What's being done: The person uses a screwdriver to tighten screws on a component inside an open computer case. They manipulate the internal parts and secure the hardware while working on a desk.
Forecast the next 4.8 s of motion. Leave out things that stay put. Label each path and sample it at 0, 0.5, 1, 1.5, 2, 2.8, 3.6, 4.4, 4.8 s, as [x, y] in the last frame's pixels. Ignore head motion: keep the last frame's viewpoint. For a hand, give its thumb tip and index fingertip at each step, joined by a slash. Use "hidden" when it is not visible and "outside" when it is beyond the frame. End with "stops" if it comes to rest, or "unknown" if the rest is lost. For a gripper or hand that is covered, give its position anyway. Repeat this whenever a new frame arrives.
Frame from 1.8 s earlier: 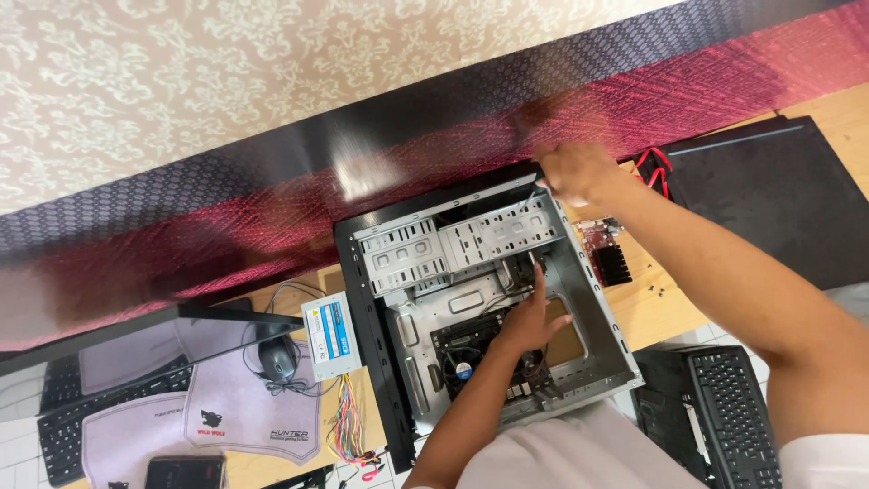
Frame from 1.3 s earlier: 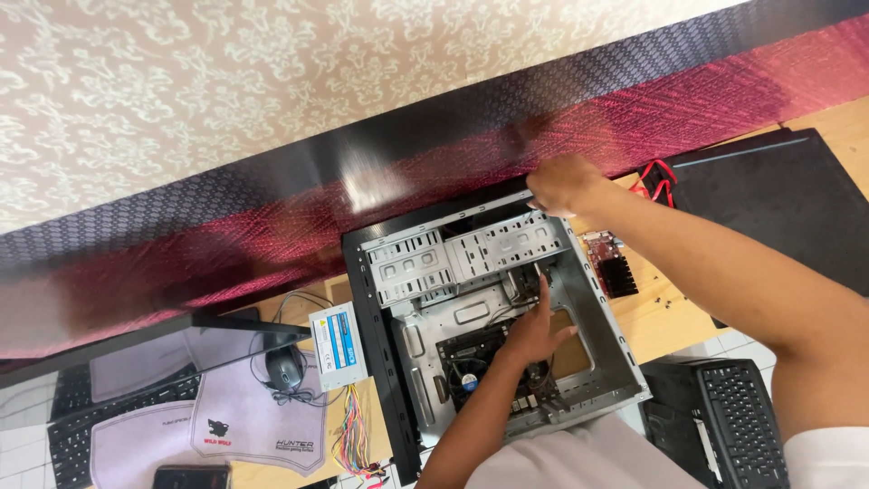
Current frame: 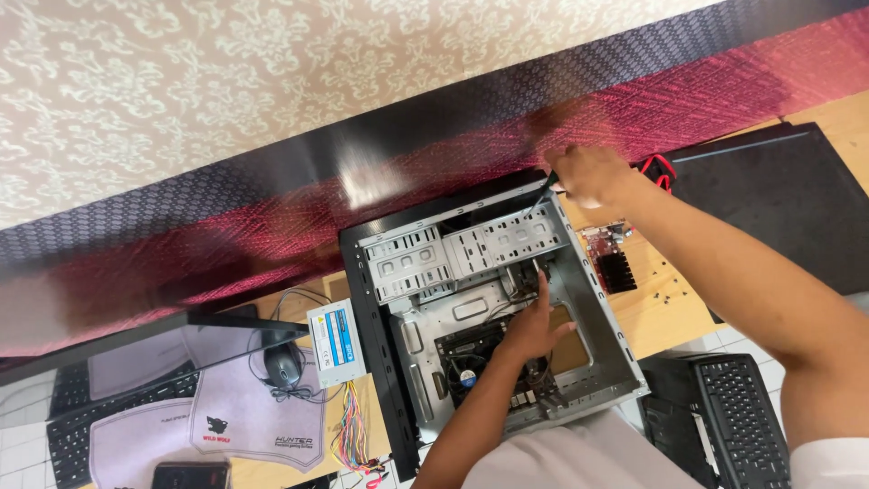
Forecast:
right hand: [554, 195]/[565, 187] [540, 197]/[553, 191] [530, 205]/[550, 193] [552, 186]/[568, 175] [549, 206]/[565, 197] [541, 191]/[556, 182] [548, 186]/[559, 174] [546, 186]/[564, 181] [542, 192]/[561, 184]

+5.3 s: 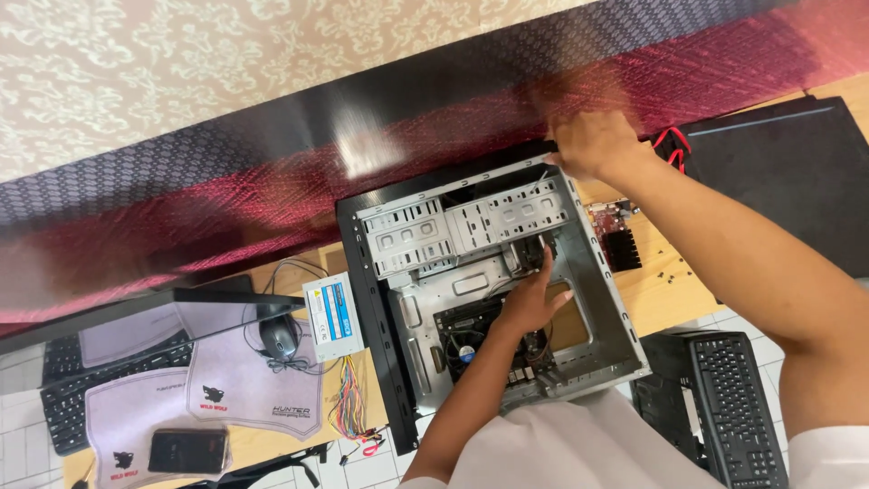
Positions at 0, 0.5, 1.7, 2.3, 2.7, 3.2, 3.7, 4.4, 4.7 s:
right hand: [551, 160]/[567, 141] [550, 170]/[563, 149] [526, 135]/[554, 139] [541, 143]/[539, 120] [513, 158]/[540, 147] [527, 147]/[522, 160] [541, 125]/[524, 140] [562, 113]/[528, 145] [547, 121]/[540, 136]

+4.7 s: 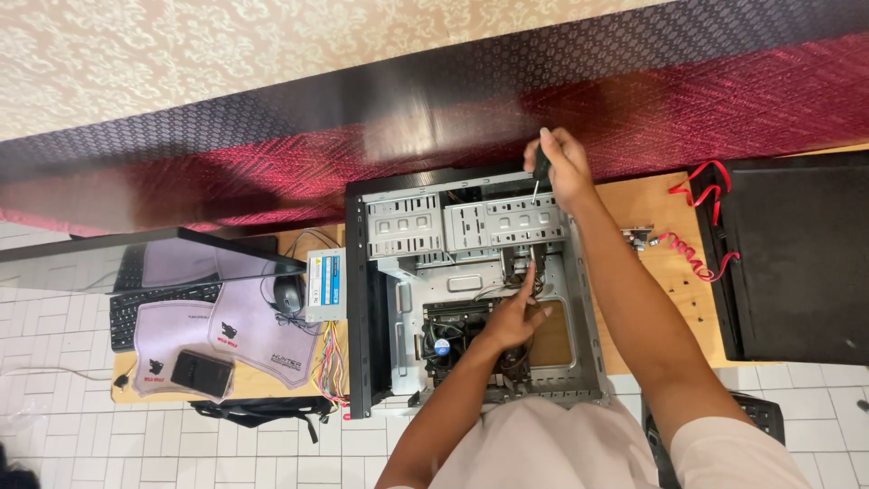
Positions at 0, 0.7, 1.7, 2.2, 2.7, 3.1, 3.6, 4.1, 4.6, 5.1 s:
right hand: [547, 130]/[541, 144] [536, 129]/[521, 151] [525, 140]/[524, 148] [530, 139]/[525, 151] [546, 143]/[582, 152] [551, 168]/[559, 143] [548, 175]/[549, 137] [545, 171]/[557, 146] [543, 180]/[548, 151] [534, 180]/[549, 156]

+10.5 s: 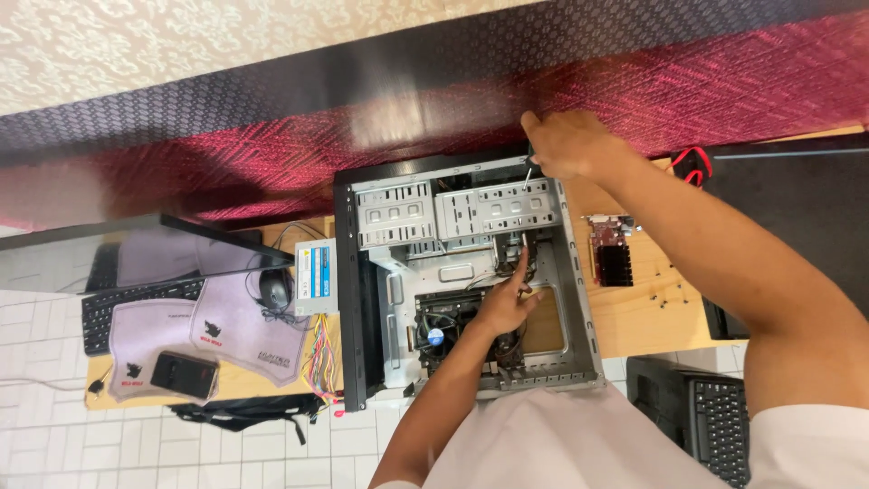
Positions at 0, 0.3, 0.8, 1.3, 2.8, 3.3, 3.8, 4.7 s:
left hand: [541, 296]/[525, 250] [543, 298]/[525, 249] [545, 299]/[527, 250] [541, 298]/[525, 250] [545, 297]/[525, 249] [547, 301]/[523, 253] [547, 301]/[525, 252] [542, 256]/[519, 240]
right hand: [533, 163]/[539, 137] [534, 167]/[542, 141] [533, 156]/[542, 131] [535, 154]/[538, 125] [532, 165]/[547, 147] [534, 173]/[555, 159] [527, 158]/[550, 147] [527, 152]/[536, 124]

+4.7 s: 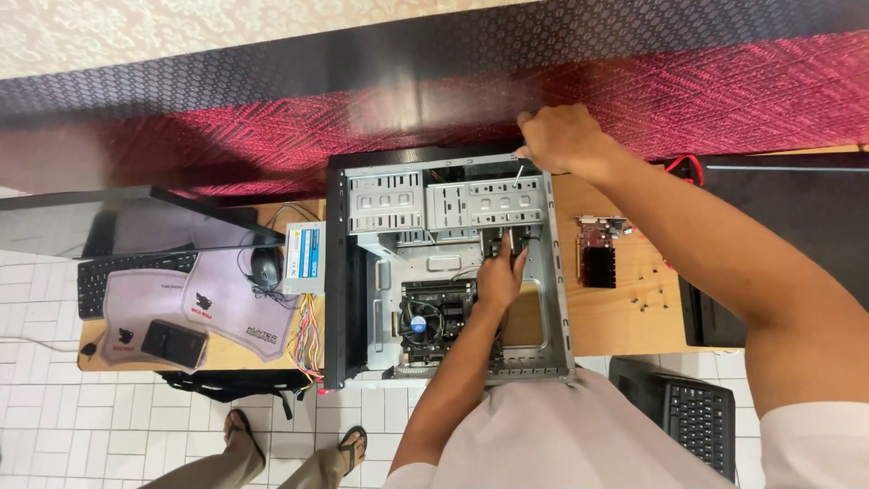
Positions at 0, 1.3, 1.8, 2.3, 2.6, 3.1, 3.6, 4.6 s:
right hand: [518, 151]/[529, 123] [520, 155]/[533, 139] [529, 161]/[530, 142] [528, 160]/[517, 141] [531, 160]/[526, 142] [531, 168]/[524, 153] [524, 168]/[525, 149] [537, 167]/[545, 158]

